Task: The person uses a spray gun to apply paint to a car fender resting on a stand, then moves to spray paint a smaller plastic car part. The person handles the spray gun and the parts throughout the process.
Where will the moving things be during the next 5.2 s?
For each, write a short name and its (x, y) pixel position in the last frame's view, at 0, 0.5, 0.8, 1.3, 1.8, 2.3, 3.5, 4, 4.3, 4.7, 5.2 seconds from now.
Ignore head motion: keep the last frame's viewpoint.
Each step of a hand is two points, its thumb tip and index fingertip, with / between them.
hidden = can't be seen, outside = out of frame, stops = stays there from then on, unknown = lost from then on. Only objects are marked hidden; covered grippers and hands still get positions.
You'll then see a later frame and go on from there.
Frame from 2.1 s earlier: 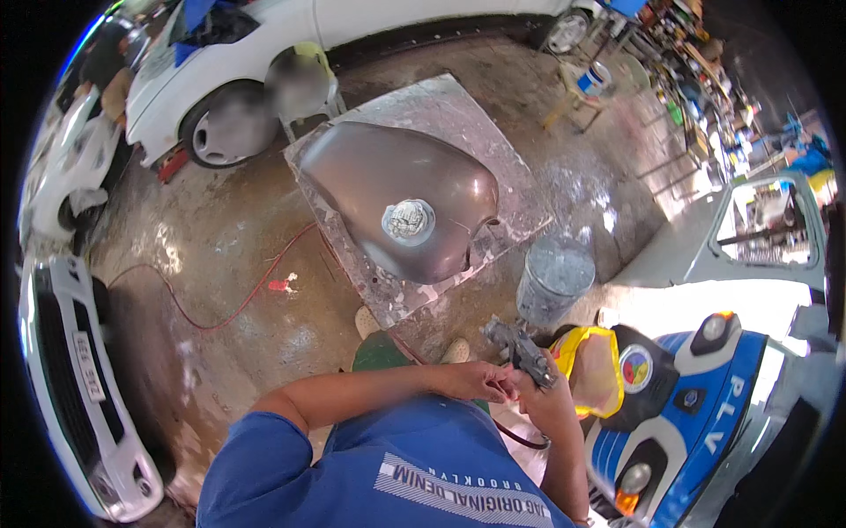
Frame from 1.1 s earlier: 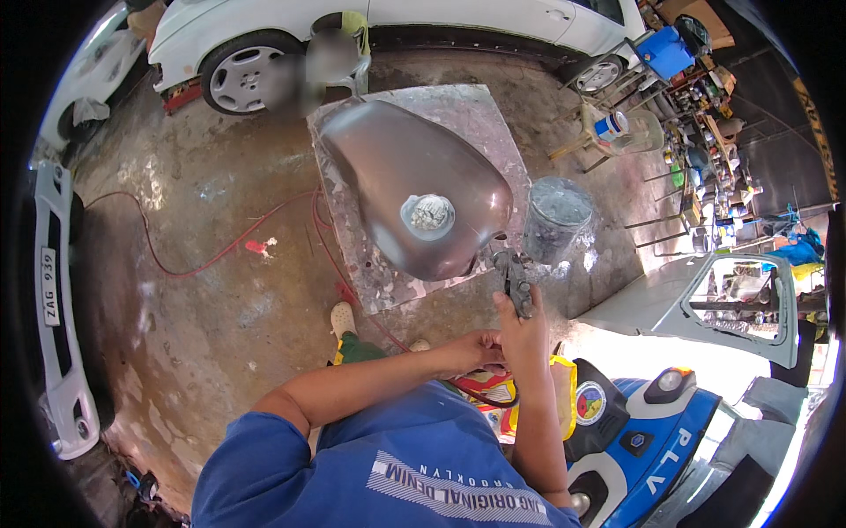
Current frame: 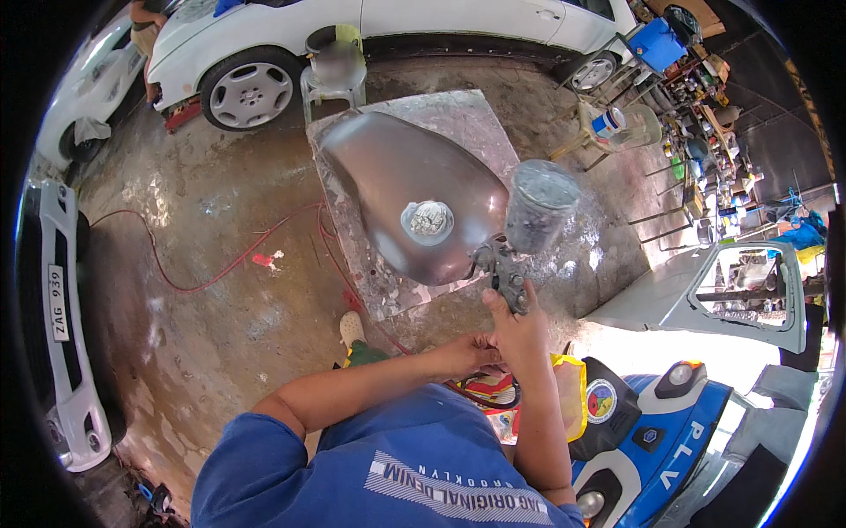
gray spray gun with paint cup: (510, 267) (502, 254) (495, 265) (494, 281) (482, 290) (454, 302) (374, 237) (385, 209) (400, 199) (455, 190) (488, 196)
red air hose: (484, 401) (485, 391) (483, 397) (485, 409) (461, 417) (398, 408) (241, 286) (236, 255) (229, 237) (232, 221) (240, 226)
left hand: (506, 355)/(516, 358) (512, 344)/(519, 347) (507, 353)/(513, 356) (495, 369)/(503, 365) (468, 377)/(478, 377) (425, 376)/(428, 382) (293, 288)/(299, 300) (292, 266)/(295, 286) (297, 248)/(301, 269) (337, 232)/(333, 254) (390, 236)/(379, 243)
right hand: (488, 294)/(509, 283) (486, 280)/(504, 271) (480, 295)/(505, 278) (476, 308)/(492, 296) (461, 319)/(475, 312) (426, 320)/(443, 318) (340, 235)/(362, 254) (351, 199)/(365, 229) (367, 189)/(376, 219) (424, 175)/(433, 210) (460, 182)/(466, 214)

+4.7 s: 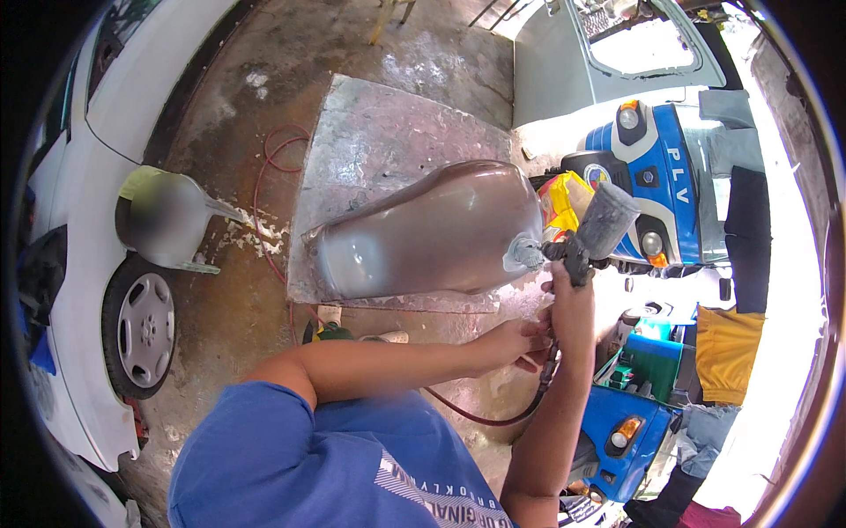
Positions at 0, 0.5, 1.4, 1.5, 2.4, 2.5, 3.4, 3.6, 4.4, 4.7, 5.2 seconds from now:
gray spray gun with paint cup: (575, 251) (578, 226) (579, 239) (581, 241) (562, 285) (556, 289) (544, 313) (543, 318) (550, 321) (553, 321) (565, 305)
red air hose: (481, 420) (489, 413) (491, 416) (491, 416) (481, 428) (478, 433) (464, 437) (461, 438) (483, 425) (525, 417) (563, 390)
left hand: (548, 340)/(551, 346) (571, 308)/(570, 316) (569, 323)/(568, 330) (570, 324)/(569, 331) (538, 369)/(543, 370) (533, 377)/(538, 375) (506, 387)/(510, 387) (506, 390)/(509, 391) (507, 393)/(511, 391) (509, 392)/(510, 389) (524, 384)/(516, 381)
right hand: (558, 265)/(562, 266) (561, 236)/(563, 240) (567, 248)/(566, 253) (568, 248)/(570, 253) (545, 303)/(547, 306) (540, 308)/(542, 312) (522, 333)/(522, 334) (523, 335)/(524, 335) (532, 340)/(536, 338) (541, 342)/(542, 336) (563, 325)/(562, 312)

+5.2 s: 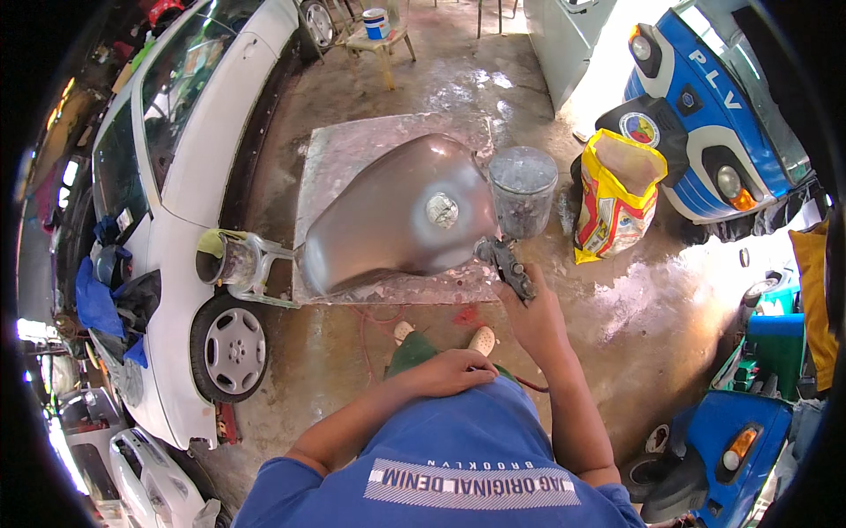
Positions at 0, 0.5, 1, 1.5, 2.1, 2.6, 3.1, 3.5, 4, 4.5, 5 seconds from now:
gray spray gun with paint cup: (509, 260) (510, 249) (521, 213) (520, 173) (516, 161) (511, 162) (500, 152) (507, 158) (504, 171) (515, 173) (515, 184)
red air hose: (531, 385) (546, 373) (546, 368) (545, 356) (545, 335) (544, 332) (537, 327) (541, 335) (543, 345) stops
right hand: (502, 286)/(517, 272) (508, 277)/(519, 260) (514, 238)/(522, 230) (515, 195)/(516, 206) (513, 181)/(519, 183) (509, 184)/(520, 178) (498, 177)/(516, 170) (505, 181)/(522, 174) (505, 196)/(512, 194) (514, 196)/(525, 194) (512, 212)/(524, 201)

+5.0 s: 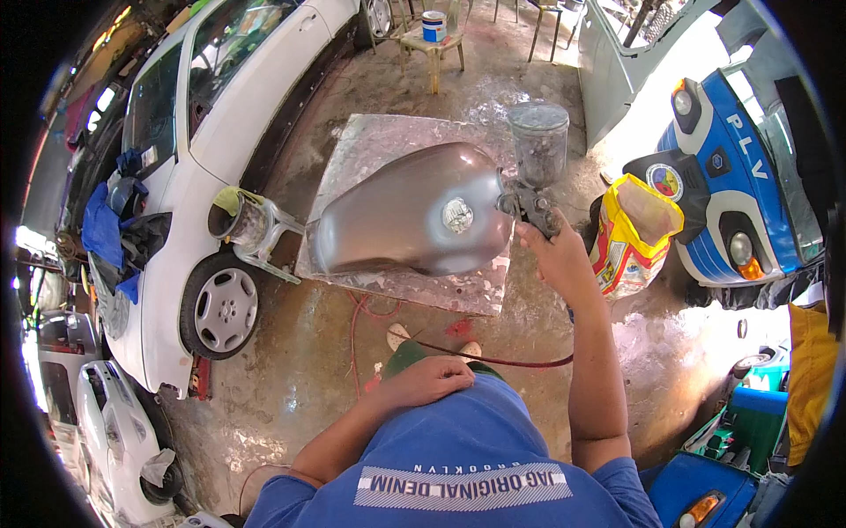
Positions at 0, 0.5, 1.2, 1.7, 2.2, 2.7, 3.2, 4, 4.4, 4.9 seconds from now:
gray spray gun with paint cup: (533, 203) (522, 231) (547, 262) (543, 199) (523, 192) (511, 167) (493, 168) (543, 221) (522, 272) (515, 289)
red air hose: (526, 364) (528, 368) (523, 338) (592, 273) (602, 264) (600, 251) (592, 248) (590, 290) (579, 342) (542, 389)
left hand: (470, 383)/(470, 384) (472, 382)/(471, 383) (485, 373)/(485, 369) (545, 328)/(544, 328) (564, 338)/(561, 336) (567, 325)/(563, 325) (565, 318)/(561, 318) (569, 322)/(562, 323) (503, 378)/(502, 378) (452, 465)/(451, 468)
right hand: (524, 229)/(538, 222) (517, 257)/(536, 244) (535, 291)/(543, 274) (550, 222)/(543, 207) (542, 211)/(532, 200) (527, 186)/(519, 182) (512, 183)/(502, 177) (556, 245)/(550, 233) (531, 298)/(529, 280) (512, 316)/(521, 292)

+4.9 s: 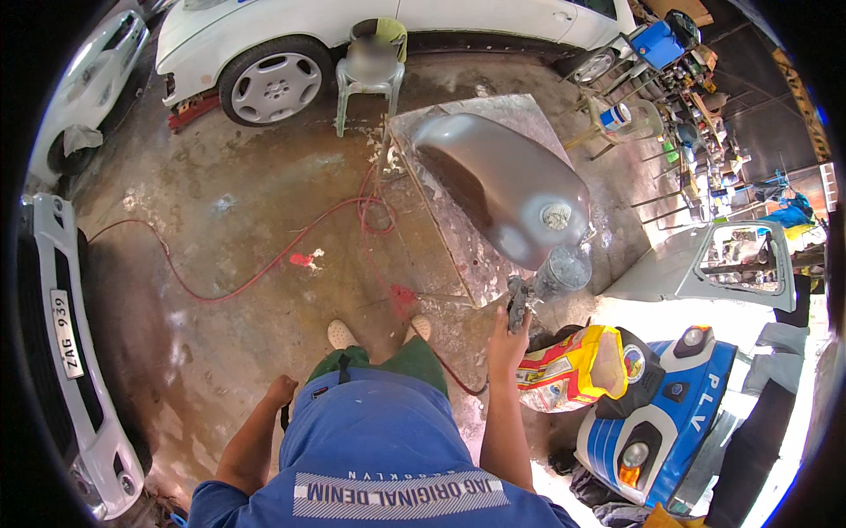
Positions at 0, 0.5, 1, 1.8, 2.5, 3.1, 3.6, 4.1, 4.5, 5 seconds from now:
gray spray gun with paint cup: (521, 297) (507, 283) (520, 295) (525, 291) (511, 271) (532, 295) (552, 277) (553, 244) (563, 223) (574, 216)
red air hose: (463, 385) (446, 379) (446, 387) (450, 386) (444, 379) (445, 387) (438, 390) (446, 354) (464, 331) (481, 327)
left hand: (298, 384)/(292, 385) (297, 372)/(295, 373) (291, 369)/(287, 376) (297, 373)/(291, 374) (293, 372)/(290, 378) (295, 367)/(292, 371) (295, 373)/(293, 373) (287, 337)/(283, 335) (292, 294)/(288, 300) (295, 282)/(292, 288)
right hand: (502, 311)/(519, 305) (488, 296)/(509, 291) (497, 304)/(516, 301) (504, 302)/(525, 300) (492, 287)/(511, 283) (509, 303)/(532, 303) (524, 287)/(536, 285) (534, 257)/(550, 260) (541, 230)/(560, 241) (556, 225)/(571, 234)

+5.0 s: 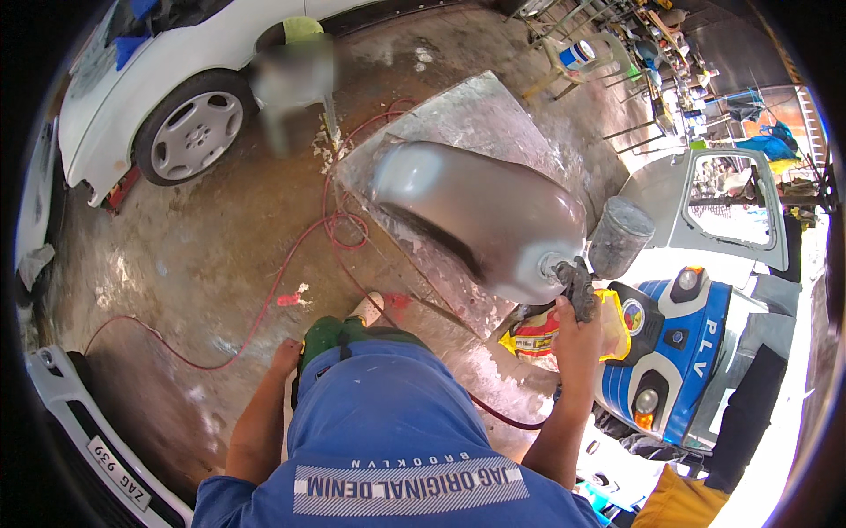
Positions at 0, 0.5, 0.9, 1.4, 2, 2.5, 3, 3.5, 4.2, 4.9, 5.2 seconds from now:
gray spray gun with paint cup: (580, 281) (562, 269) (605, 260) (598, 247) (554, 295) (394, 240) (352, 204) (350, 200) (366, 202) (364, 181) (381, 199)
red air hose: (502, 417) (474, 417) (393, 389) (374, 381) (369, 330) (314, 152) (239, 204) (235, 198) (226, 198) (222, 189) (223, 200)
left hand: (300, 346)/(299, 350) (259, 317)/(259, 318) (220, 282)/(223, 288) (192, 276)/(193, 280) (223, 225)/(221, 229) (257, 164)/(251, 170) (244, 137)/(239, 136) stops
right hand: (563, 302)/(576, 295) (542, 290)/(554, 283) (583, 270)/(592, 266) (579, 250)/(582, 259) (526, 284)/(521, 283) (365, 234)/(363, 243) (323, 193)/(336, 213) (327, 190)/(340, 210) (341, 191)/(350, 216) (340, 175)/(350, 195) (354, 187)/(362, 213)

